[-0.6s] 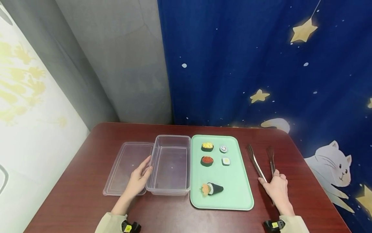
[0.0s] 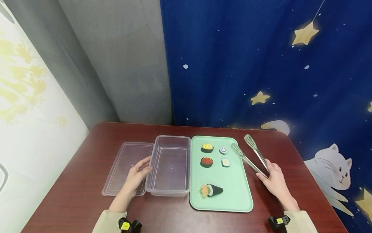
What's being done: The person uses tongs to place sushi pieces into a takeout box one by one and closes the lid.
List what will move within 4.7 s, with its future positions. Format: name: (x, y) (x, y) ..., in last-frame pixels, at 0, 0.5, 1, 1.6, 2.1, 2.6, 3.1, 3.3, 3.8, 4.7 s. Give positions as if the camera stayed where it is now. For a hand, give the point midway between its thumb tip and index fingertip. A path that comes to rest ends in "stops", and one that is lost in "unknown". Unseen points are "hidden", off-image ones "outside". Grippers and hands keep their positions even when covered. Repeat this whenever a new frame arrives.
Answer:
metal tongs: (257, 163) (240, 154) (231, 152) (228, 153) (228, 153) (229, 151) (229, 144) (226, 142) (210, 138) (189, 145)
yellow corn sushi: (207, 148) (207, 148) (207, 148) (207, 148) (208, 148) (208, 145) (207, 137) (203, 135) (186, 133) (167, 145)
right hand: (260, 167) (243, 158) (233, 156) (229, 156) (229, 156) (231, 153) (231, 146) (228, 144) (210, 140) (191, 146)

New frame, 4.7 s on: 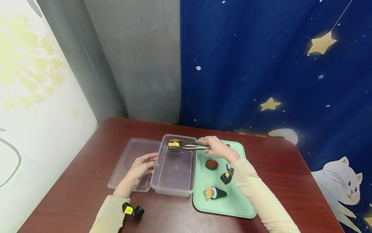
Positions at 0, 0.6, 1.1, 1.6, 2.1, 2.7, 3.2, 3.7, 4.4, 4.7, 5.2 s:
metal tongs: (196, 146) (193, 147) (190, 147) (191, 148) (201, 146) (232, 158) (236, 170) (236, 171) (237, 171) (237, 167) (231, 162)
yellow corn sushi: (174, 144) (172, 150) (170, 151) (173, 153) stops
round maki roll: (229, 154) (229, 154) (229, 154) (229, 154) (229, 154) (229, 154) (229, 154) (229, 154) (229, 152) (226, 147) (218, 141)
right hand: (198, 147) (194, 146) (193, 146) (193, 147) (202, 146) (231, 158) (237, 171) (235, 172) (236, 171) (234, 169) (228, 164)

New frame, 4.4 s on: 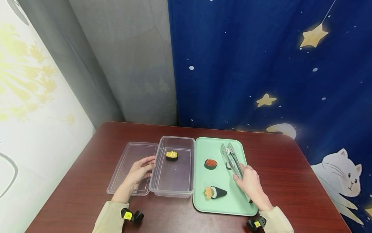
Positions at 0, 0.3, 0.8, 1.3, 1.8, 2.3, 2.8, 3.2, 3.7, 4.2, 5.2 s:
metal tongs: (236, 169) (235, 166) (229, 161) (215, 157) (205, 159) (200, 161) (196, 159) (192, 159) (190, 159) (191, 160) (218, 166)
round maki roll: (227, 151) (223, 146) (215, 140) (199, 138) (189, 142) (185, 148) (184, 150) (182, 153) (182, 153) (184, 156) (185, 156)
right hand: (235, 170) (233, 167) (225, 162) (212, 160) (202, 162) (198, 164) (196, 165) (193, 164) (191, 165) (192, 165) (216, 167)

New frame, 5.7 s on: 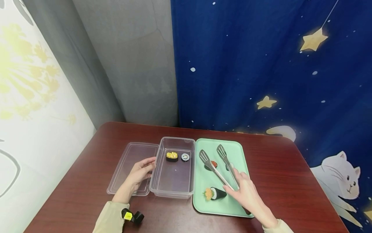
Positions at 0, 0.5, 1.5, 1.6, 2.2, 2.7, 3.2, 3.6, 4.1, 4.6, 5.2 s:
metal tongs: (228, 177) (228, 182) (229, 181) (229, 181) (232, 174) (233, 169) (226, 160) (211, 158) (198, 161) (192, 162) (189, 165)
red roe sushi: (212, 165) (212, 165) (212, 165) (212, 165) (211, 163) (213, 155) (204, 146) (188, 147) (175, 153) (169, 159) (167, 166)
right hand: (226, 177) (226, 183) (226, 184) (227, 184) (231, 178) (232, 173) (225, 163) (209, 161) (196, 163) (191, 164) (188, 166)

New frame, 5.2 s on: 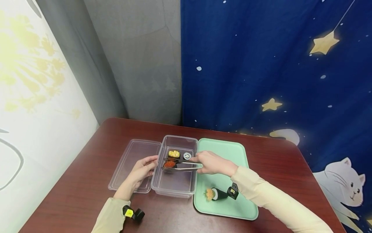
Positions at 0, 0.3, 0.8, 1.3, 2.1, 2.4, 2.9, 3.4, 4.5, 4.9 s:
metal tongs: (191, 165) (190, 166) (189, 166) (191, 164) (209, 151) (220, 150) (236, 155) (248, 168) (245, 187) (244, 188)
right hand: (191, 166) (189, 166) (188, 167) (189, 164) (208, 153) (220, 151) (236, 156) (248, 169) (243, 190) (242, 192)

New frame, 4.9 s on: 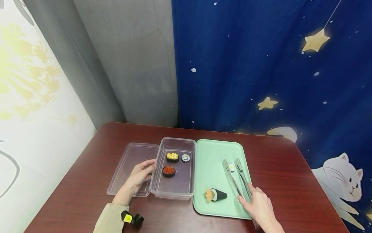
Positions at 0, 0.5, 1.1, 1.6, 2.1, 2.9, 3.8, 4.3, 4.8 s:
metal tongs: (242, 187) (241, 188) (242, 182) (229, 174) (212, 174) (208, 167) (200, 164) (197, 164) (195, 164)
square maki roll: (231, 168) (231, 167) (231, 159) (217, 151) (197, 151) (185, 156) (182, 166) (182, 168) (182, 170)
right hand: (241, 191) (239, 191) (239, 184) (226, 176) (209, 175) (205, 170) (203, 168) (201, 166) (201, 166)

